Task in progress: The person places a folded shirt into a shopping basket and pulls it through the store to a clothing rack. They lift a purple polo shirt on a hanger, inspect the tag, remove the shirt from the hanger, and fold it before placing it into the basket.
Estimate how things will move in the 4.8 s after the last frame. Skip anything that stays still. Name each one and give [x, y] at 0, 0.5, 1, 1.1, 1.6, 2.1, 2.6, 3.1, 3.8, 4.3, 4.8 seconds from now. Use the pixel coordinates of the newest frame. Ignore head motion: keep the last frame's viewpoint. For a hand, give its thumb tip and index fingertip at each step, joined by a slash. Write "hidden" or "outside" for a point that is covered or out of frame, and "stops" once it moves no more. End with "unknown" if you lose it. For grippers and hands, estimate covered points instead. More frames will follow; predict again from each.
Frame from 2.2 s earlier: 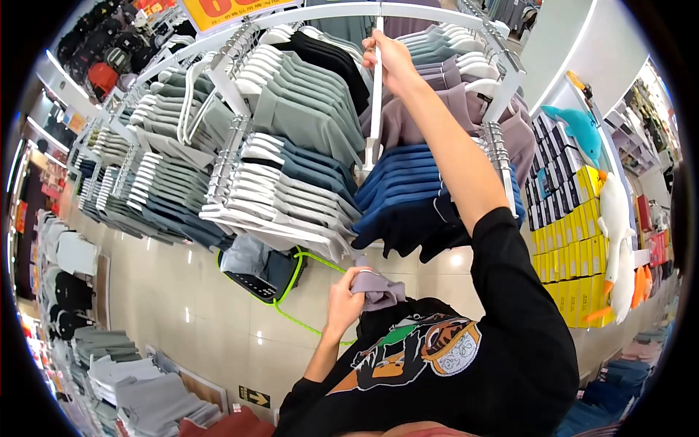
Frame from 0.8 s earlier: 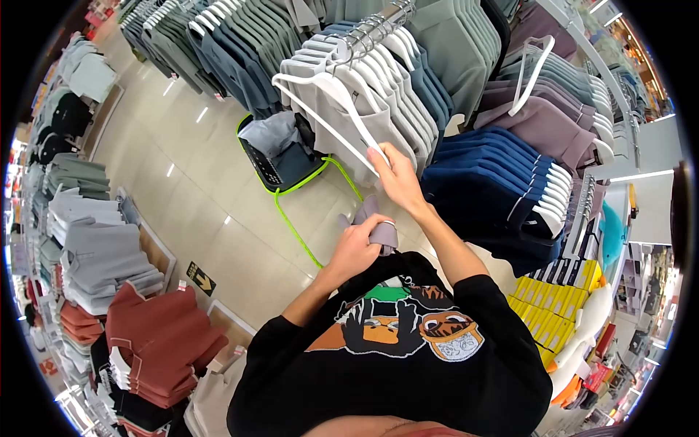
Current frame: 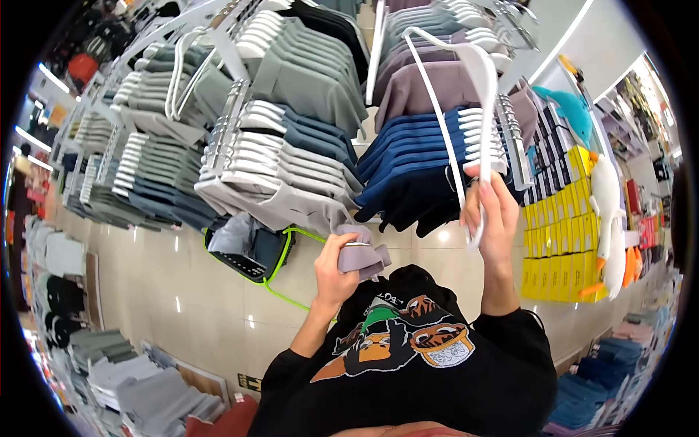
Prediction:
purple polo shirt: [362, 255] [377, 252] [363, 238] [357, 237] [337, 209] [350, 193] [350, 223] [333, 221] [370, 238] [352, 260] [364, 245]
white plastic hanger: [467, 115] [401, 47] [389, 53] stops
left hand: [353, 254]/[358, 236] [370, 250]/[377, 231] [357, 231]/[359, 195] [349, 223]/[354, 192] [254, 189]/[260, 161] [291, 209]/[294, 166] [278, 227]/[292, 204] [252, 200]/[252, 196] [288, 248]/[296, 246] [275, 241]/[271, 230] [272, 248]/[271, 247]
right hand: [484, 184]/[465, 170] [395, 41]/[387, 50] [388, 208]/[384, 187] [375, 249]/[374, 227] [408, 168]/[409, 163] [388, 107]/[368, 84] [416, 156]/[397, 157] [416, 185]/[408, 169] [434, 191]/[437, 170] [453, 225]/[440, 219] [451, 211]/[449, 200]

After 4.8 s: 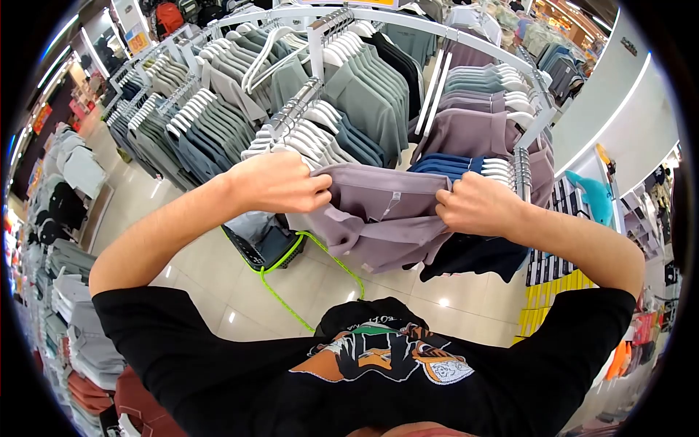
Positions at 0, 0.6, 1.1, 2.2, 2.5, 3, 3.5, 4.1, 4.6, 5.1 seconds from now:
purple polo shirt: [377, 216] [373, 210] [383, 208] [388, 222] [386, 207] [373, 214] [367, 198] [354, 211] [364, 225] [409, 206]
left hand: [302, 195]/[303, 190] [336, 134]/[322, 129] [358, 155]/[343, 146] [373, 190]/[369, 178] [377, 168]/[361, 160] [382, 164]/[377, 173] [374, 182]/[370, 166] [369, 209]/[359, 186] [368, 196]/[361, 184] [355, 216]/[355, 205]
right hand: [455, 215]/[455, 205] [452, 165]/[454, 158] [436, 176]/[438, 161] [414, 193]/[418, 180] [405, 175]/[409, 161] [386, 186]/[389, 148] [374, 190]/[390, 146] [369, 235]/[364, 181] [373, 201]/[369, 197] [429, 180]/[428, 169]

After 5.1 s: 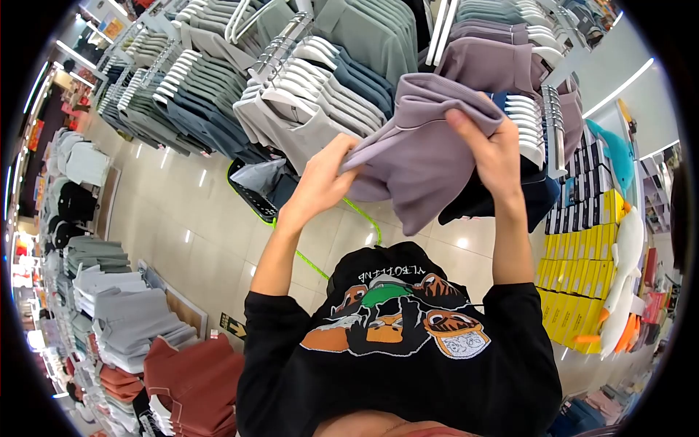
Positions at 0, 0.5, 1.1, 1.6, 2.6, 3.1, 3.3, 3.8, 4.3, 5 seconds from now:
purple polo shirt: [424, 147] [423, 148] [366, 313] [381, 332] [377, 309] [334, 265] [360, 251] [387, 303] [435, 295] [383, 269]
left hand: [360, 160]/[359, 148] [373, 195]/[373, 180] [295, 241]/[292, 242] [414, 246]/[421, 211] [382, 296]/[383, 279] [345, 248]/[348, 191] [381, 191]/[381, 157] [395, 230]/[397, 227] [413, 312]/[429, 291] [404, 314]/[393, 295]
right hand: [448, 115]/[446, 101] [492, 102]/[487, 91] [446, 340]/[423, 304] [454, 352]/[404, 322] [411, 252]/[417, 241] [418, 295]/[404, 288] [422, 313]/[402, 295] [434, 312]/[422, 299] [504, 279]/[480, 269] [412, 285]/[409, 263]

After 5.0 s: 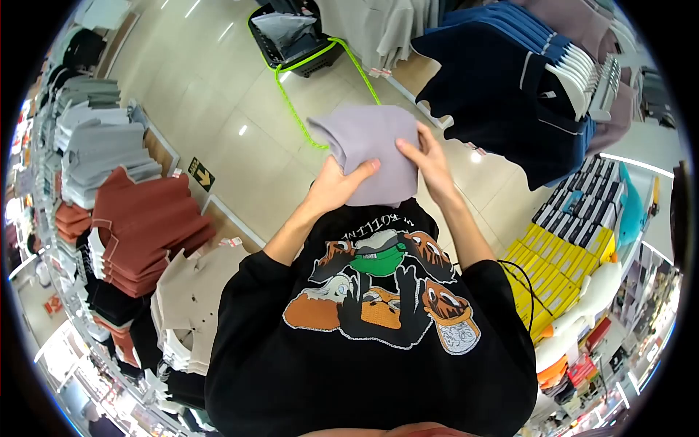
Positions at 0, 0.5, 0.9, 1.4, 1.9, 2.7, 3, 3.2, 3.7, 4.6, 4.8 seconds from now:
purple polo shirt: [369, 151] [252, 141] [206, 137] [243, 77] [278, 29] [345, 82] stops
black shopping basket with green handle: [291, 38] [291, 38] [291, 38] [291, 38] [291, 38] [291, 42] [275, 34] [267, 34] [258, 51] [321, 113] [334, 130]
left hand: [378, 167]/[373, 144] [233, 156]/[240, 142] [199, 149]/[206, 141] [231, 82]/[238, 84] [269, 33]/[270, 36] [260, 94]/[266, 99] [245, 103]/[252, 105] [240, 113]/[248, 115] [265, 125]/[267, 121] [338, 212]/[355, 208] [355, 224]/[374, 222]
right hand: [400, 139]/[404, 123] [280, 140]/[283, 147] [214, 136]/[226, 132] [250, 72]/[260, 72] [292, 28]/[300, 24] [280, 102]/[288, 100] [275, 110]/[287, 101] [276, 128]/[291, 120] [279, 137]/[283, 132] [348, 218]/[340, 207] [367, 230]/[360, 219]

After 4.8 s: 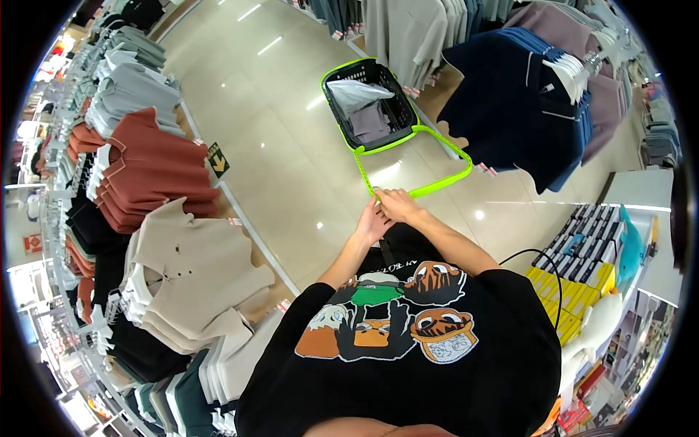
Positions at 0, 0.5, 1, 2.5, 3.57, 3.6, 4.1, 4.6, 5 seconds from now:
black shopping basket with green handle: [369, 106] [390, 134] [414, 132] [327, 78] [261, 32] [259, 30] [241, 21] [230, 15] [226, 11]
left hand: [372, 195]/[390, 198] [405, 219]/[417, 223] [448, 228]/[455, 225] [351, 169]/[360, 168] [256, 100]/[266, 100] [253, 99]/[262, 99] [225, 78]/[232, 77] [218, 64]/[226, 63] [214, 55]/[220, 54]
right hand: [382, 203]/[377, 192] [416, 233]/[412, 220] [498, 184]/[508, 173] [408, 123]/[409, 125] [295, 58]/[297, 67] [292, 57]/[294, 66] [260, 41]/[262, 51] [249, 28]/[250, 36] [245, 19]/[245, 26]

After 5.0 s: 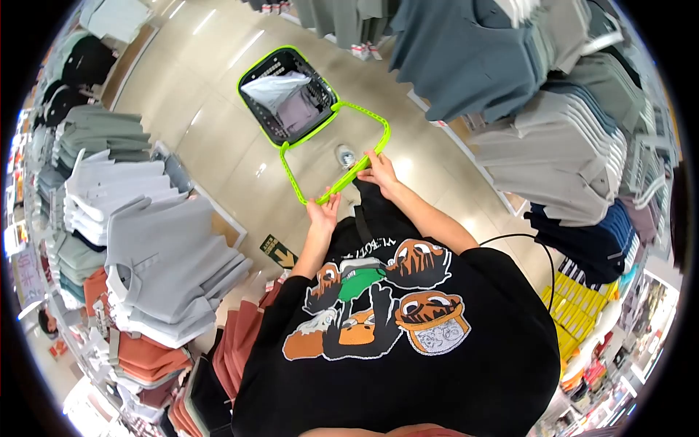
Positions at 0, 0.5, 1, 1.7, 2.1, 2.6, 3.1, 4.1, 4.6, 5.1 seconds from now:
black shopping basket with green handle: [288, 98] [256, 57] [234, 35] [205, 27] [200, 29] [195, 29] [196, 29] [202, 17] [202, 13] outside
left hand: [308, 197]/[319, 196] [259, 145]/[278, 140] [251, 98]/[272, 95] [216, 90]/[231, 85] [219, 86]/[227, 88] [214, 85]/[225, 86] [230, 78]/[238, 77] [222, 62]/[231, 59] [228, 32]/[234, 33] [253, 12]/[257, 17]
right hand: [369, 149]/[363, 155] [311, 92]/[309, 104] [282, 65]/[282, 78] [241, 59]/[244, 71] [241, 64]/[243, 74] [234, 69]/[235, 76] [247, 55]/[251, 61] [244, 34]/[246, 42] [243, 40]/[245, 46] [293, 22]/[294, 27]

